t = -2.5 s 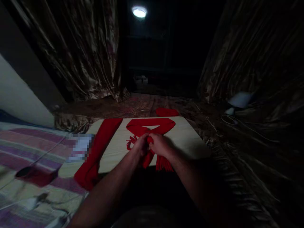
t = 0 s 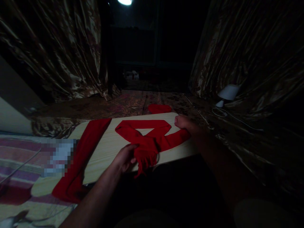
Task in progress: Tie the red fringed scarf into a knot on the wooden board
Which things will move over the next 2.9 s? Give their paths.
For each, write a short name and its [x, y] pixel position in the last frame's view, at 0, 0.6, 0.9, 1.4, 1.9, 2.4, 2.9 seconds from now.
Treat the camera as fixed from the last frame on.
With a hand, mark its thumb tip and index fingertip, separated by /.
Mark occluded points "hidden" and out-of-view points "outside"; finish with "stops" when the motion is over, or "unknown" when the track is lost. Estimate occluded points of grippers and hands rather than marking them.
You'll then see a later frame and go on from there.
red fringed scarf: [147, 139] [146, 138] [145, 134] [145, 135] [145, 136] [154, 131] [152, 133]
left hand: [138, 146]/[139, 142] [139, 147]/[140, 141] [139, 141]/[139, 135] [136, 141]/[139, 137] [135, 143]/[133, 139] [155, 128]/[154, 129] [163, 122]/[158, 119]
right hand: [176, 124]/[176, 124] [151, 142]/[150, 135] [150, 139]/[150, 130] [152, 146]/[153, 132] [160, 161]/[149, 143] [164, 122]/[169, 119] [159, 119]/[159, 115]

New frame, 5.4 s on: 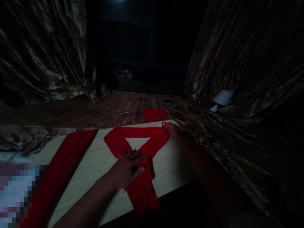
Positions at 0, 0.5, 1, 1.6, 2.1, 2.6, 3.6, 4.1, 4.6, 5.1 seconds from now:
red fringed scarf: [144, 154] [144, 153] [145, 151] [142, 153] [140, 156] [140, 156] [138, 156] stops
left hand: [144, 169]/[147, 156] [142, 169]/[147, 155] [141, 167]/[142, 153] [132, 157]/[134, 149] [128, 153]/[132, 152] [130, 153]/[127, 144] [121, 150]/[121, 149] [119, 148]/[115, 141] [118, 148]/[110, 140] [115, 148]/[113, 145]

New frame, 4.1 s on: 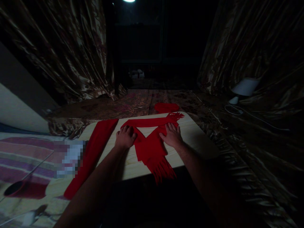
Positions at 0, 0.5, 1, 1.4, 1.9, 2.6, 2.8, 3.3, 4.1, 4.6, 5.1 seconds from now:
red fringed scarf: [150, 141] [150, 141] [150, 141] [151, 140] [151, 140] [151, 140] [150, 140] [155, 136] stops
left hand: [135, 133]/[132, 127] [134, 132]/[129, 126] [133, 132]/[131, 131] [130, 132]/[129, 133] [130, 132]/[129, 133] [131, 132]/[130, 133] [130, 132]/[130, 134] [155, 144]/[154, 133] [164, 155]/[161, 137] [158, 154]/[157, 137] [160, 157]/[160, 139]
right hand: [161, 133]/[166, 124] [161, 133]/[166, 124] [165, 130]/[168, 123] [174, 129]/[176, 123] [174, 128]/[175, 123] [174, 128]/[176, 123] [174, 128]/[175, 123] [173, 128]/[172, 123] [159, 135]/[157, 131] [159, 133]/[160, 130] [162, 134]/[160, 128]

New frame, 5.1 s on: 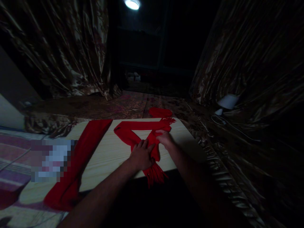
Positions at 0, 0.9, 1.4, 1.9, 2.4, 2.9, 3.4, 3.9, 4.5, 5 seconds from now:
red fringed scarf: [149, 139] [150, 140] [149, 140] [146, 144] stops
left hand: [154, 160]/[154, 143] [155, 161]/[154, 144] [154, 156]/[153, 141] [130, 132]/[129, 132] [128, 131]/[123, 131] [126, 130]/[123, 130] [133, 133]/[131, 126] unknown
right hand: [156, 138]/[155, 133] [159, 119]/[158, 117] [162, 123]/[162, 118] [156, 130]/[158, 124] [156, 130]/[158, 124] [155, 130]/[159, 124] [157, 130]/[157, 126] stops

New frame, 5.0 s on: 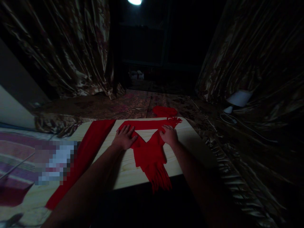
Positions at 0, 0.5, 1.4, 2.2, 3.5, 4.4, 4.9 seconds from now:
left hand: [137, 136]/[134, 127] [139, 143]/[140, 135] [138, 144]/[140, 136] [138, 143]/[140, 135] [133, 143]/[135, 140] stops
right hand: [161, 131]/[161, 126] [160, 137]/[158, 137] [140, 162]/[138, 153] [165, 161]/[169, 156] [175, 129]/[176, 129] [168, 133]/[170, 132] [168, 133]/[170, 132]

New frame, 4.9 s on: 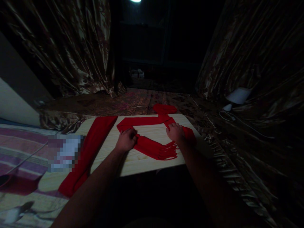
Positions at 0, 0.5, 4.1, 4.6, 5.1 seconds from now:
red fringed scarf: [149, 142] [149, 142] [151, 125] stops
left hand: [135, 137]/[137, 135] [136, 136]/[137, 134] [141, 137]/[137, 128] stops
right hand: [168, 128]/[169, 127] [167, 128]/[170, 127] [201, 123]/[203, 122] unknown

